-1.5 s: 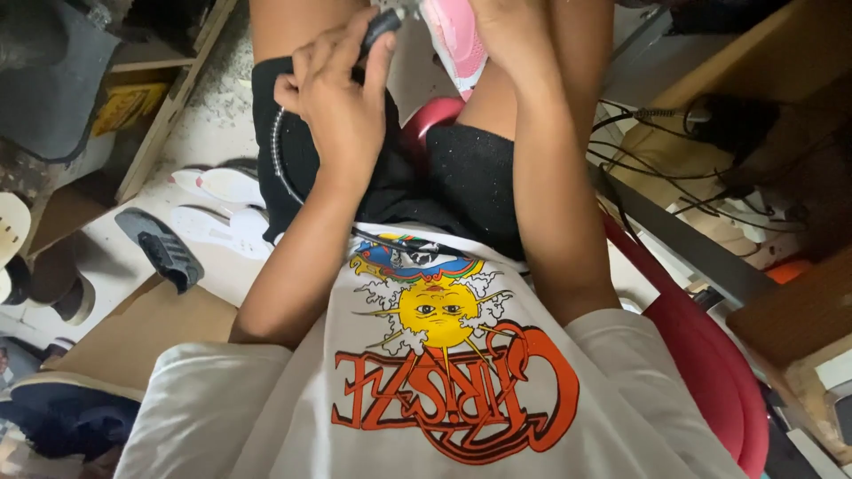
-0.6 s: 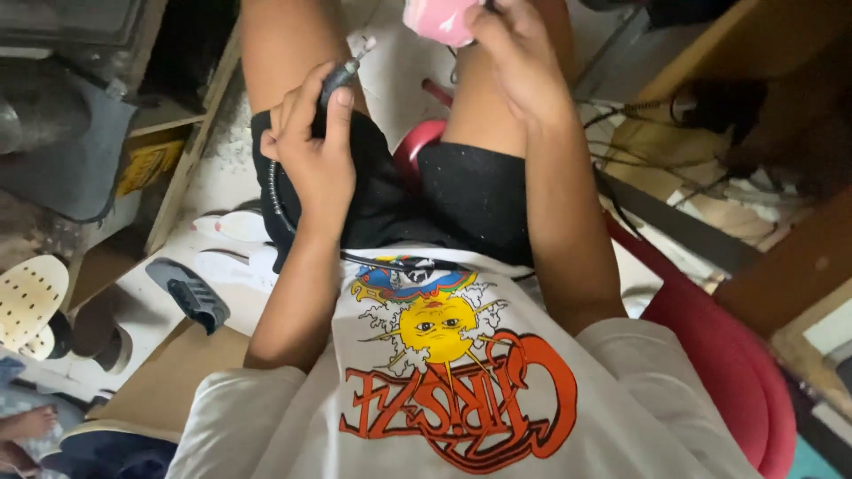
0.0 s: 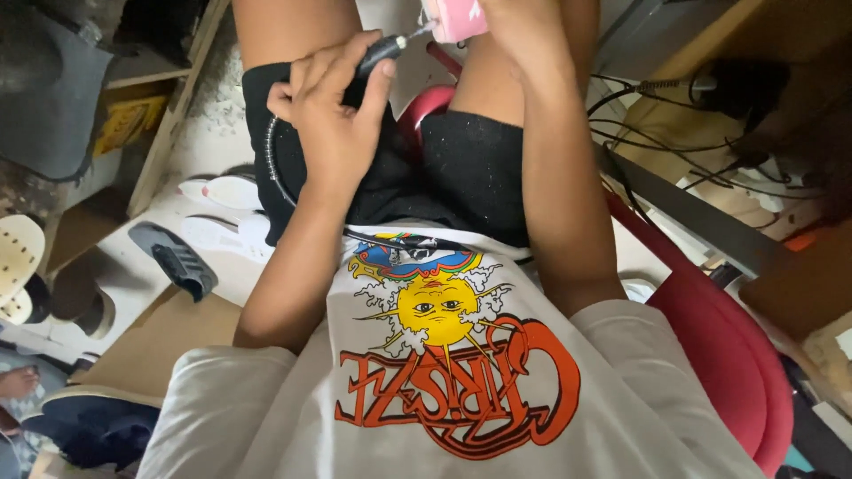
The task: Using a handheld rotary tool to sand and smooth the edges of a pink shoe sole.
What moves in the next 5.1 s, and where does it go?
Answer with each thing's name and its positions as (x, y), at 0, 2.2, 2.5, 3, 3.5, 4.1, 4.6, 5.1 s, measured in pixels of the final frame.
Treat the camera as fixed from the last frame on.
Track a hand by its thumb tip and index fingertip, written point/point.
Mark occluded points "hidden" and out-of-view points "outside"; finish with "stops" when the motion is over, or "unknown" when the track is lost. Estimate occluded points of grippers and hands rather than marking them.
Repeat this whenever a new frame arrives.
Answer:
pink sneaker with white sole: (455, 17) (442, 12) (442, 13) (443, 12) (443, 21) outside (471, 27) (464, 29)
rotary tool handpiece with flexible shaft: (381, 52) (372, 41) (371, 39) (375, 40) (377, 47) (363, 61) (395, 63) (399, 58)
left hand: (387, 64)/(382, 42) (383, 52)/(375, 31) (381, 50)/(373, 28) (382, 53)/(375, 32) (388, 62)/(381, 39) (372, 74)/(363, 46) (402, 78)/(398, 54) (408, 73)/(402, 53)
right hand: outside outside outside outside outside outside outside (508, 39)/(510, 57)

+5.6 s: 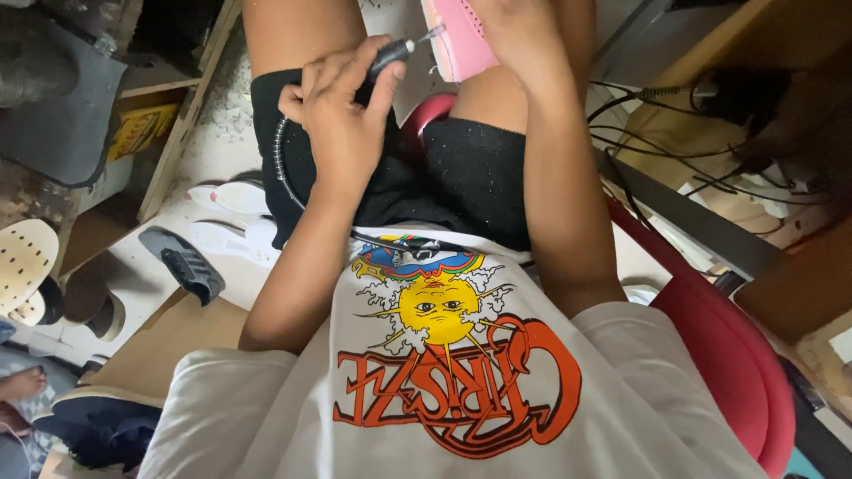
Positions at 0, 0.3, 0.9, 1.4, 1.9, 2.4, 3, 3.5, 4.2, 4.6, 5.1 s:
pink sneaker with white sole: (461, 33) (460, 35) (452, 34) (451, 32) (450, 35) (450, 38) (450, 37) (451, 36) (452, 34) (500, 41) (482, 50)
rotary tool handpiece with flexible shaft: (390, 55) (390, 53) (384, 55) (375, 43) (380, 43) (379, 42) (378, 40) (380, 39) (382, 43) (376, 67) (393, 70)
left hand: (401, 70)/(395, 49) (398, 70)/(392, 47) (395, 68)/(387, 43) (385, 56)/(376, 32) (389, 55)/(381, 32) (388, 55)/(379, 30) (388, 52)/(380, 29) (387, 51)/(379, 29) (389, 55)/(380, 30) (385, 70)/(379, 46) (403, 79)/(397, 56)
right hand: (532, 86)/(534, 99) outside/(488, 19) outside/(481, 8) outside outside outside outside outside outside outside outside

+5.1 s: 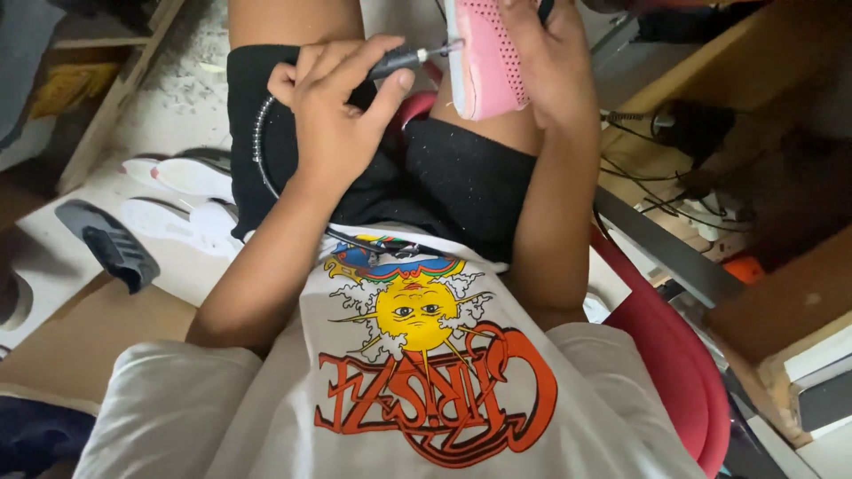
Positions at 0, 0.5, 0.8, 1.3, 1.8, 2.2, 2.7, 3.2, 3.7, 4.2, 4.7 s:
rotary tool handpiece with flexible shaft: (397, 60) (396, 56) (396, 60) (395, 55) (396, 54) (389, 41) (393, 37) (395, 42) (391, 33) (394, 42) (399, 51)
left hand: (407, 71)/(402, 46) (405, 71)/(399, 43) (406, 74)/(400, 46) (406, 68)/(399, 43) (406, 64)/(398, 36) (404, 58)/(397, 32) (405, 54)/(398, 29) (405, 52)/(397, 27) (402, 52)/(395, 23) (405, 55)/(399, 30) (409, 63)/(400, 35)

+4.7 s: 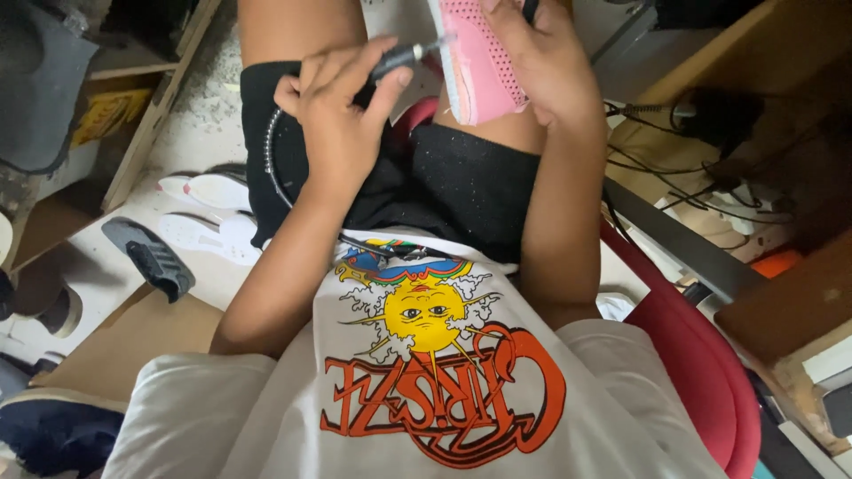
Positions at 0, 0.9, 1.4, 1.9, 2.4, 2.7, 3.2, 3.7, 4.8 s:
pink sneaker with white sole: (479, 52) (479, 51) (479, 53) (480, 57) (475, 59) (513, 63) (498, 62) stops
rotary tool handpiece with flexible shaft: (395, 59) (396, 69) (399, 72) (386, 41) (376, 26) (369, 29) (400, 52) (394, 36) (394, 29)
left hand: (405, 69)/(396, 43) (408, 79)/(399, 52) (410, 78)/(402, 53) (396, 54)/(387, 29) (391, 42)/(377, 17) (386, 43)/(377, 15) (412, 63)/(403, 36) (405, 49)/(395, 22) (405, 43)/(395, 14)
right hand: outside outside/(489, 3) outside (488, 3)/outside (482, 8)/(483, 2) (522, 27)/(517, 32) (512, 35)/(503, 42) stops

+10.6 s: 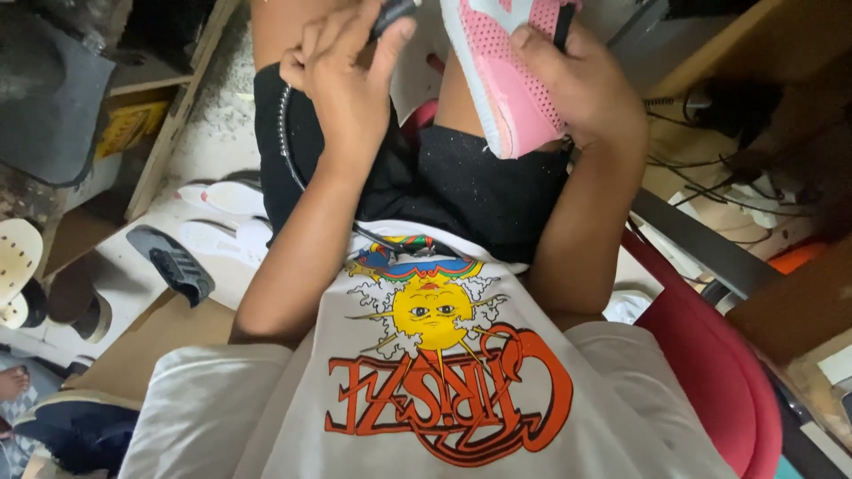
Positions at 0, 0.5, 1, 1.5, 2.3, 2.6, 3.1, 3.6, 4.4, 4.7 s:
pink sneaker with white sole: (506, 63) (505, 65) (502, 67) (501, 67) (498, 66) (505, 64) (531, 60) (522, 62) stops
rotary tool handpiece with flexible shaft: (394, 12) (385, 12) (362, 16) (360, 13) (359, 10) (398, 17) (370, 9) (421, 25) outside outside
left hand: (403, 26)/outside (403, 22)/outside (391, 6)/(380, 11) outside/(380, 8) outside/(381, 0) (405, 29)/(397, 2) (382, 20)/outside (435, 35)/(424, 3) (420, 10)/outside (416, 7)/outside
right hand: (521, 31)/(515, 32) (518, 34)/(513, 44) (518, 36)/(512, 37) (518, 34)/(508, 28) (517, 38)/(506, 31) (523, 31)/(514, 48) (566, 103)/(564, 59) (543, 96)/(547, 68) (542, 94)/(548, 60) (539, 95)/(557, 61)

